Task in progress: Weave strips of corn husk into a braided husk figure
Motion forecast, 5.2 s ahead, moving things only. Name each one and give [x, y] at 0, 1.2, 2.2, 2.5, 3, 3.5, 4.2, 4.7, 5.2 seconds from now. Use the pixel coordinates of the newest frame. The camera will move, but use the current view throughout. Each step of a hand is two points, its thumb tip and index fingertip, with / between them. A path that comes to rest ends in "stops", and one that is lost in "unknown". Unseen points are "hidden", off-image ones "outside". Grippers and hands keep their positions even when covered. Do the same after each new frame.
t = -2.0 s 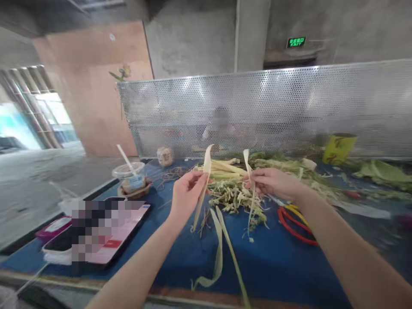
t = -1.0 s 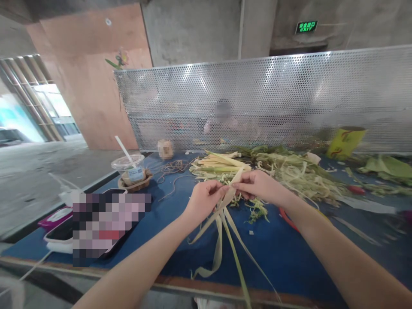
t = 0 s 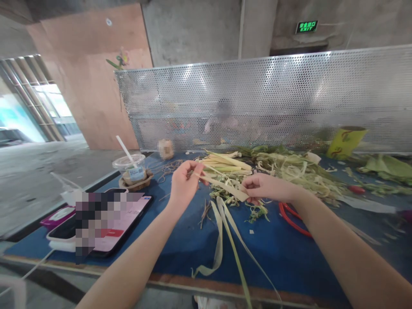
pale corn husk strip bundle: [235, 230] [235, 230] [235, 230] [238, 217] [208, 185] [212, 180] [214, 178] [221, 184] [233, 198]
pale corn husk strip: [224, 186] [240, 220] [233, 222] stops
left hand: [204, 164]/[203, 170] [229, 184]/[227, 191] [219, 199]/[228, 188] [212, 179]/[218, 171] [199, 161]/[194, 159] [212, 173]/[208, 171] [220, 178]/[209, 159] [231, 195]/[222, 168] [229, 193]/[224, 172]
right hand: [244, 196]/[248, 199] [232, 195]/[229, 191] [261, 169]/[255, 165] [225, 198]/[228, 205] [220, 196]/[221, 196] [223, 188]/[220, 182] [225, 184]/[223, 188] [225, 188]/[224, 185] [227, 182]/[230, 182]

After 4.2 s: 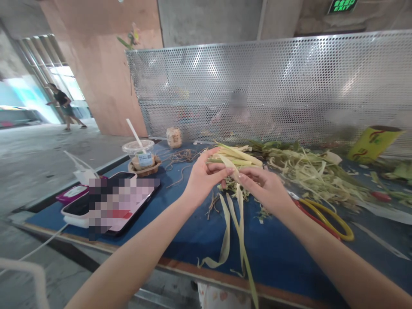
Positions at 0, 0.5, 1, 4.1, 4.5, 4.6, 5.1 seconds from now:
pale corn husk strip bundle: [232, 168] [237, 176] [252, 193] [270, 183] [270, 188] [273, 187] [258, 203]
curled corn husk strip: [225, 245] [225, 245] [225, 245] [225, 245] [225, 245] [225, 245] [214, 226]
left hand: [234, 169]/[221, 149] [244, 189]/[235, 159] [242, 186]/[237, 165] unknown
right hand: [238, 176]/[234, 181] [237, 181]/[235, 178] [241, 175]/[243, 176] [260, 170]/[266, 168] [258, 170]/[262, 167] [258, 170]/[259, 167] [249, 188]/[240, 175]

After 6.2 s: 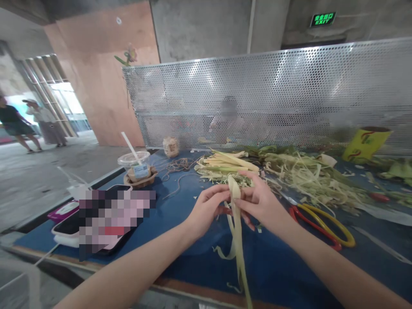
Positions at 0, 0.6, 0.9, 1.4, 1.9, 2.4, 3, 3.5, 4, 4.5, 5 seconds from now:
pale corn husk strip bundle: [236, 210] [238, 221] [238, 223] [248, 216] [240, 223] [238, 224] [233, 228] [233, 226] [224, 219] [222, 194] [226, 185]
curled corn husk strip: [231, 245] [229, 254] [230, 255] [229, 245] [227, 243] [226, 242] [225, 240] [223, 244] [217, 245] hidden hidden
long green corn husk strip: [242, 266] [244, 273] [244, 275] [242, 270] [240, 272] [238, 275] [235, 280] [236, 287] [225, 290] [195, 242] [197, 237]
left hand: [233, 193]/[239, 193] [241, 199]/[238, 209] [244, 204]/[236, 211] [242, 202]/[240, 203] [235, 197]/[231, 198] [230, 196]/[232, 197] [227, 195]/[230, 196] [225, 191]/[226, 195] [216, 180]/[217, 183] [219, 182]/[221, 184] [219, 182]/[221, 184]
right hand: [233, 200]/[237, 173] [237, 192]/[235, 193] [237, 195]/[238, 198] [241, 184]/[244, 198] [236, 192]/[238, 206] [237, 193]/[244, 210] [232, 199]/[238, 212] [229, 195]/[229, 201] [217, 187]/[218, 194] [225, 171]/[219, 171] [229, 170]/[224, 172]

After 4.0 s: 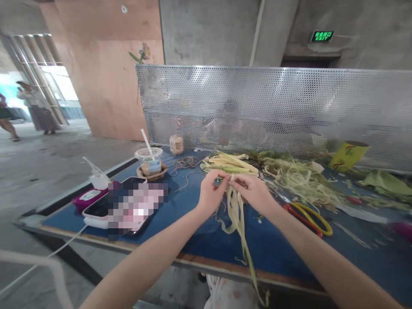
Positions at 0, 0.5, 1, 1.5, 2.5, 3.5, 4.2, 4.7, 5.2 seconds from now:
pale corn husk strip bundle: [235, 209] [233, 189] [236, 182] [350, 167] [263, 195] [241, 191] [261, 170] [255, 190] [268, 187]
long green corn husk strip: [246, 251] [220, 218] [222, 214] [226, 226] [232, 220] stops
left hand: [229, 177]/[228, 179] [230, 179]/[231, 181] [231, 179]/[231, 181] [242, 207]/[240, 206] [243, 171]/[240, 174] [238, 171]/[241, 165] [276, 207]/[274, 180] unknown
right hand: [230, 183]/[230, 189] [236, 170]/[230, 170] [240, 170]/[234, 171] [326, 135]/[301, 132] [262, 171]/[263, 173] [246, 170]/[243, 169] [259, 163]/[263, 171] [260, 167]/[262, 174] [271, 163]/[271, 168]

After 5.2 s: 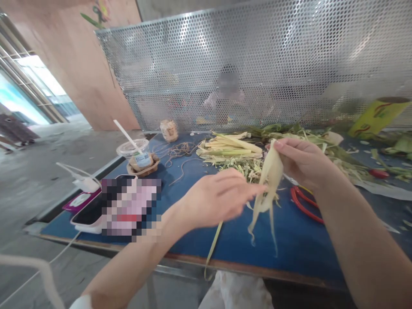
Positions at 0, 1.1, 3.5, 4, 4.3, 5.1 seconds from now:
pale corn husk strip bundle: [270, 178] [271, 198] [268, 203] hidden hidden [229, 194]
long green corn husk strip: [215, 240] [190, 222] hidden hidden hidden hidden
left hand: [221, 281]/[242, 273] [228, 187]/[226, 173] [266, 229]/[271, 228] unknown
right hand: [274, 147]/[274, 153] [260, 166]/[261, 171] unknown

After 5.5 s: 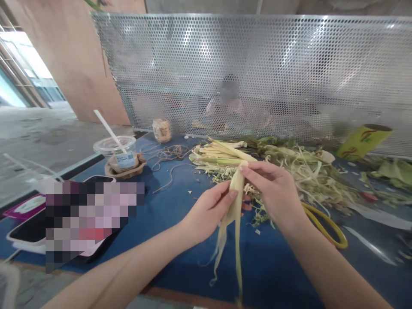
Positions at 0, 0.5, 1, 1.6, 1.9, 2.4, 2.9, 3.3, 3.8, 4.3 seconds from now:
pale corn husk strip bundle: [234, 197] [249, 193] [255, 182] [249, 181] [258, 183] [266, 177] [263, 185] [276, 199] [280, 197] [274, 205]
left hand: [242, 191]/[248, 183] [248, 214]/[248, 215] [249, 203]/[249, 196] [243, 199]/[236, 202] [247, 211]/[229, 214] [216, 226]/[209, 224] [271, 210]/[270, 200] [293, 253]/[277, 236] [269, 235]/[261, 248] [269, 221]/[276, 230]
right hand: [241, 168]/[240, 168] [262, 154]/[260, 157] [268, 155]/[271, 157] [269, 155]/[273, 158] [292, 148]/[296, 149] [308, 138]/[312, 144] [288, 140]/[290, 146] [306, 140]/[307, 149] [305, 145]/[314, 155] [304, 143]/[306, 155]

